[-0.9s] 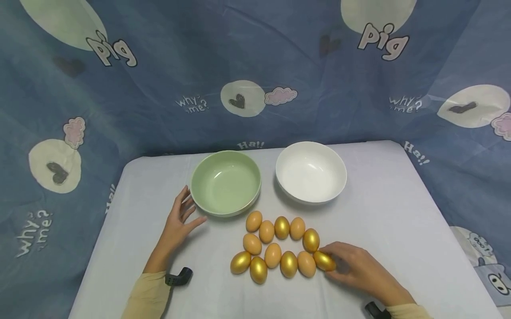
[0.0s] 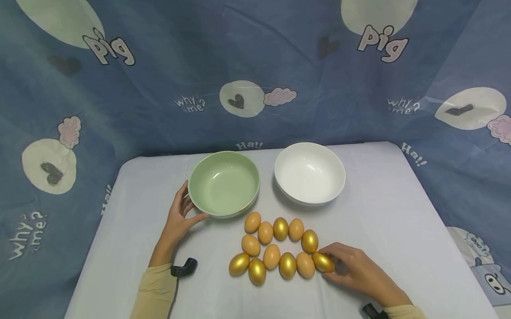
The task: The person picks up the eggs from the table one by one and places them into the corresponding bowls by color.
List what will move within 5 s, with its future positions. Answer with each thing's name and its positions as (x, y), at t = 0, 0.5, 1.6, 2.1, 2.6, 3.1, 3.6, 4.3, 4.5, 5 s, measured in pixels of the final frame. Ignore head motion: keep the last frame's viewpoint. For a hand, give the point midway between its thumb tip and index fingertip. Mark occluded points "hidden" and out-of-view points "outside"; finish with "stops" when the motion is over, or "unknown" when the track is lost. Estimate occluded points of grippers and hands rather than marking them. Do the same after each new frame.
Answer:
shiny golden egg: (323, 262) (324, 260) (299, 231) (281, 216) (263, 205) (252, 200) (239, 191) (224, 181) (221, 181) (216, 178)
right hand: (312, 263) (314, 262) (291, 233) (272, 219) (254, 208) (244, 202) (231, 194) (216, 184) (213, 182) (209, 178)

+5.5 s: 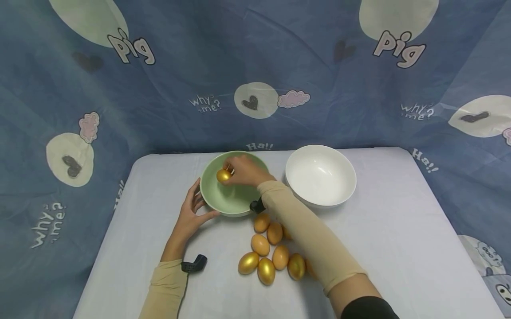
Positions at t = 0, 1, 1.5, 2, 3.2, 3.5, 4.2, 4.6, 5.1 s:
right hand: (216, 176) (215, 180) (215, 180) (214, 180) (223, 177) (227, 182) (241, 201) (252, 211) (266, 224)

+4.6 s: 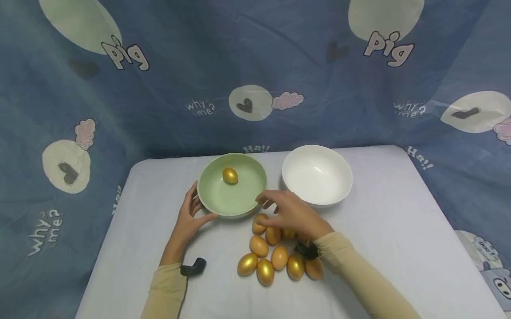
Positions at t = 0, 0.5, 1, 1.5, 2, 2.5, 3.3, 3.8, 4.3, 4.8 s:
shiny golden egg: (295, 268) (295, 268) (295, 268) (295, 268) (295, 268) (296, 267) (296, 267) (296, 266) (295, 262) (292, 256)
right hand: (248, 213) (263, 225) (274, 241) (284, 255) (285, 258) (284, 267) (284, 268) (283, 267) (283, 263) (281, 256)

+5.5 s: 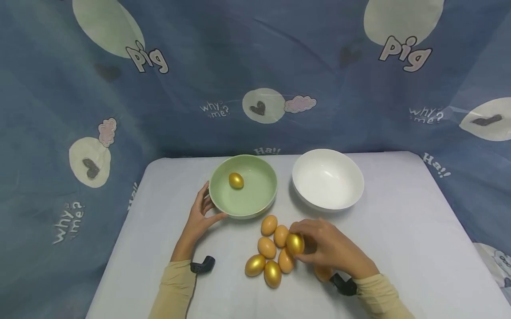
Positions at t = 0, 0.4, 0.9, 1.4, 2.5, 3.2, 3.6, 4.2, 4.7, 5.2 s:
shiny golden egg: (295, 244) (289, 234) (281, 223) (273, 211) (254, 189) (247, 178) (246, 175) (242, 176) (240, 178) (240, 181)
right hand: (284, 246) (278, 235) (272, 224) (262, 213) (244, 189) (238, 178) (235, 175) (235, 178) (234, 182) (230, 177)

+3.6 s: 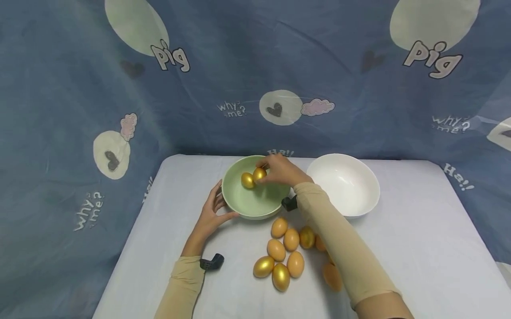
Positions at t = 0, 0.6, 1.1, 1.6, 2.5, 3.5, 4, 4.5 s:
right hand: (249, 175) (248, 179) (247, 182) (244, 177) (238, 193) (247, 257) (252, 267) (253, 269)

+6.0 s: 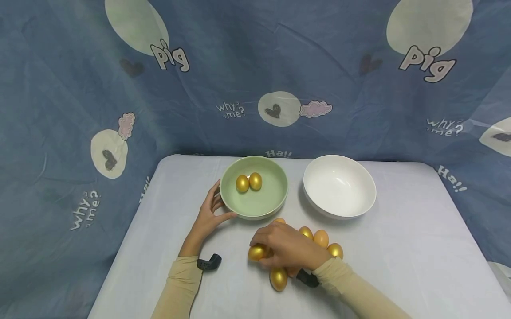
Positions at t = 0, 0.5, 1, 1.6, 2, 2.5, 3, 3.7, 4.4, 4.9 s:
shiny golden egg: (258, 253) (260, 228) (258, 209) (261, 191) (261, 182) (261, 177) stops
right hand: (249, 254) (249, 231) (248, 211) (251, 192) (252, 183) (252, 177) (256, 176) (254, 179) (246, 180) (245, 198)

